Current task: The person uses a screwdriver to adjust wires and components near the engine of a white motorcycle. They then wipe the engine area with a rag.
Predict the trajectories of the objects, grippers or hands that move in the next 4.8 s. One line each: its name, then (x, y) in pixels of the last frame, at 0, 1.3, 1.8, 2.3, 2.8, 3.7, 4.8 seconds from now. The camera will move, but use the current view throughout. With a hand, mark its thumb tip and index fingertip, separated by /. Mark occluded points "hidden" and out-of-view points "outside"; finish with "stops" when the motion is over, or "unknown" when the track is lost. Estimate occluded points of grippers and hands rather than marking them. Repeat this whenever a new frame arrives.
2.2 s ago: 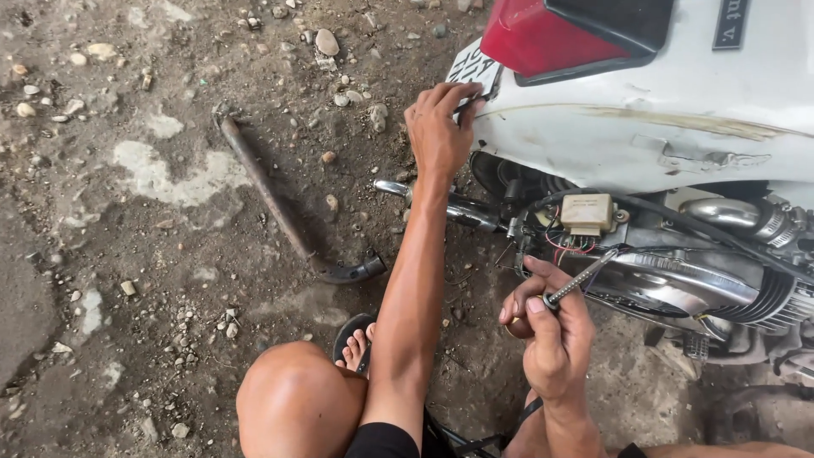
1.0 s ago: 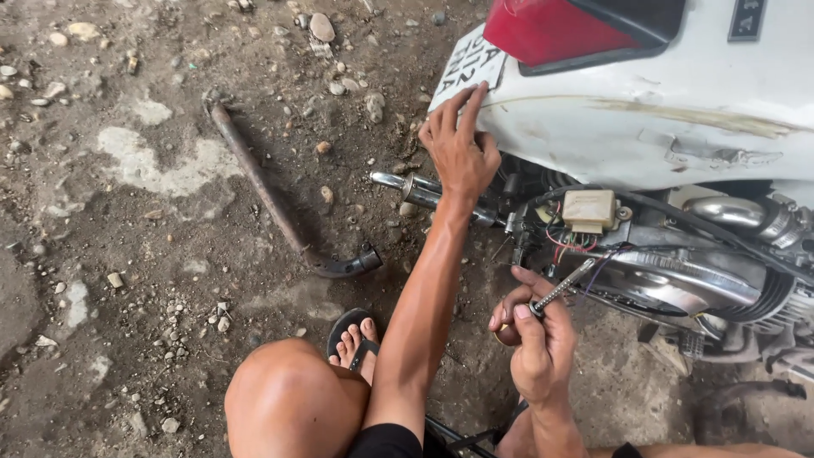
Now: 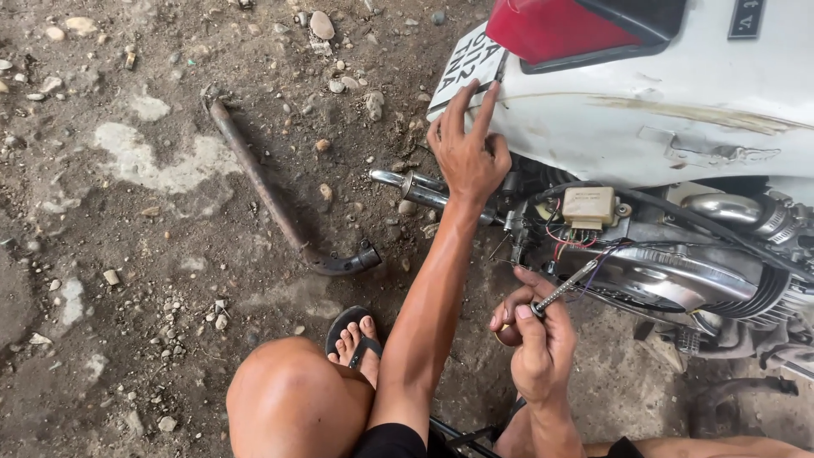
yellow-handled screwdriver: (544, 303) (554, 311) (561, 321) (562, 321) (553, 320) (641, 370) (715, 408)
left hand: (493, 137)/(494, 84) (453, 111)/(437, 73) (428, 147)/(426, 113) (446, 147)/(437, 99) (443, 145)/(442, 100) (441, 156)/(454, 163) (695, 241)/(703, 238)
right hand: (523, 306)/(514, 274) (534, 312)/(524, 280) (542, 324)/(534, 290) (542, 323)/(532, 293) (535, 325)/(523, 294) (626, 373)/(618, 344) (706, 405)/(702, 375)

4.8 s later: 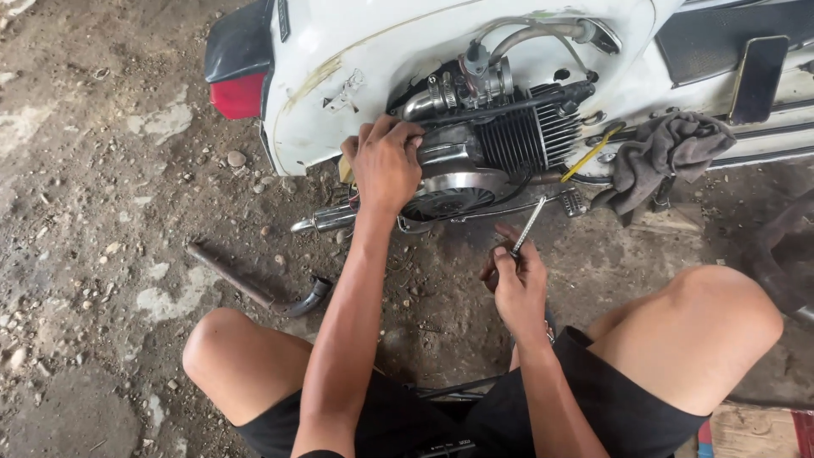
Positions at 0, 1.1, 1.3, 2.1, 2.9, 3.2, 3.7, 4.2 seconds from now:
yellow-handled screwdriver: (518, 248) (521, 246) (511, 246) (489, 251) (485, 255) (478, 258) (474, 250) (493, 244)
left hand: (412, 140)/(418, 134) (494, 254)/(500, 240) (480, 253)/(495, 244) (479, 279)/(484, 247) (483, 273)/(475, 253) (474, 272)/(474, 264) (449, 259)/(467, 252) (450, 221)/(454, 212)
right hand: (503, 250)/(495, 229) (503, 254)/(521, 217) (491, 253)/(509, 225) (476, 260)/(488, 233) (485, 244)/(478, 245) (477, 248)/(472, 246) (465, 261)/(465, 236) (478, 252)/(482, 237)

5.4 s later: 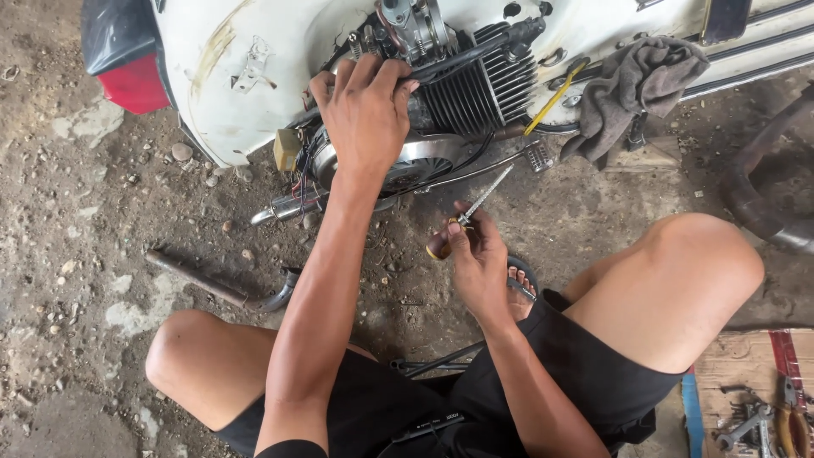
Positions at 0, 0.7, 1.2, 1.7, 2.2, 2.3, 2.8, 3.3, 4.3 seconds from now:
yellow-handled screwdriver: (467, 216) (469, 214) (448, 200) (450, 191) (450, 186) (447, 184) (447, 186) (448, 190) (479, 233)
left hand: (410, 81)/(404, 71) (434, 138)/(425, 168) (459, 197)/(460, 171) (458, 195)/(460, 163) (457, 190)/(460, 162) (454, 189)/(457, 161) (452, 190)/(454, 162) (455, 193)/(458, 165) (485, 241)/(493, 222)
right hand: (454, 227)/(453, 206) (456, 224)/(462, 195) (453, 245)/(456, 232) (519, 40)/(514, 18) (517, 45)/(521, 22) (529, 42)/(521, 15) (538, 15)/(526, 17) (536, 20)/(523, 21) (535, 40)/(527, 21)

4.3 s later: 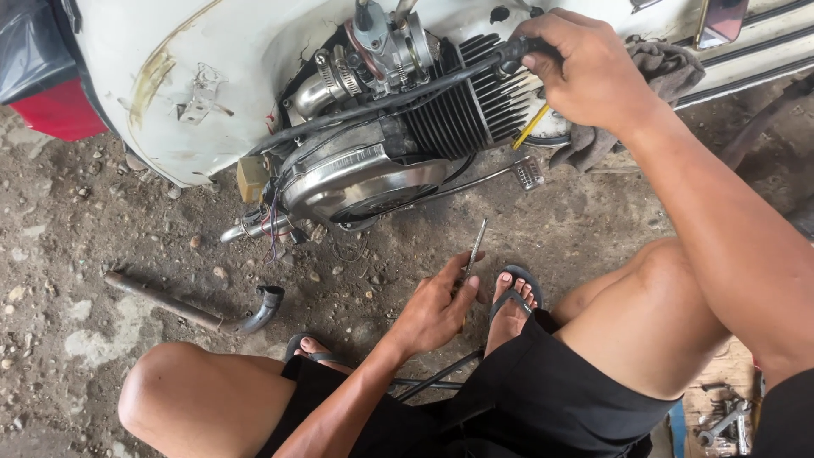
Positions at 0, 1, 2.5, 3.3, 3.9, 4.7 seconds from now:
yellow-handled screwdriver: (469, 267) (458, 255) (443, 247) outside outside outside
gray rag: (654, 79) (654, 79) (486, 252) (691, 351) outside (799, 394)
left hand: (477, 279)/(484, 253) (452, 261)/(474, 266) (474, 257)/(466, 250) outside outside outside
right hand: (527, 57)/(518, 35) (548, 193)/(554, 189) (516, 252)/(494, 238) unknown

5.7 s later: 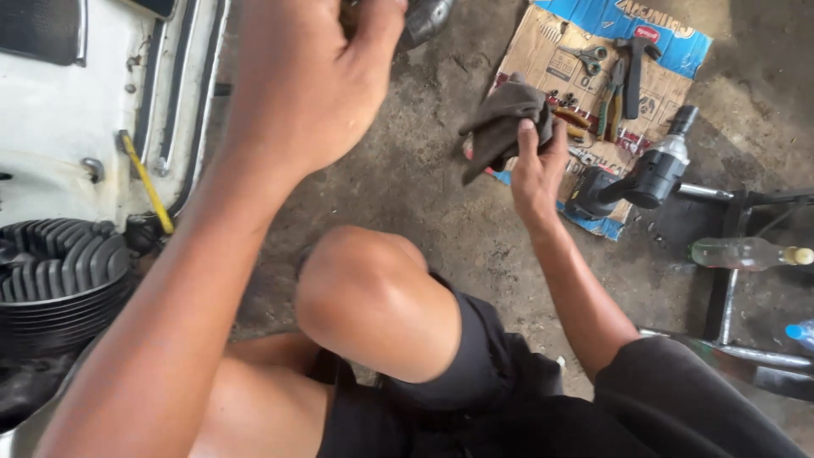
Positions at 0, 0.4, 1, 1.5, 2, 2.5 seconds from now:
yellow-handled screwdriver: (324, 86) (300, 73) (268, 2) (477, 78) (519, 70) (532, 94)
gray rag: (506, 123) (433, 116) (536, 80) (574, 124) (565, 196) (574, 205)
left hand: outside/(358, 39) (304, 87)/(289, 71) (271, 12)/outside (486, 83)/(473, 80) (520, 87)/(518, 79) (521, 100)/(524, 94)
right hand: (527, 128)/(527, 126) (460, 109)/(467, 107) (565, 76)/(570, 84) (600, 118)/(602, 126) (594, 195)/(583, 187) (600, 211)/(594, 206)

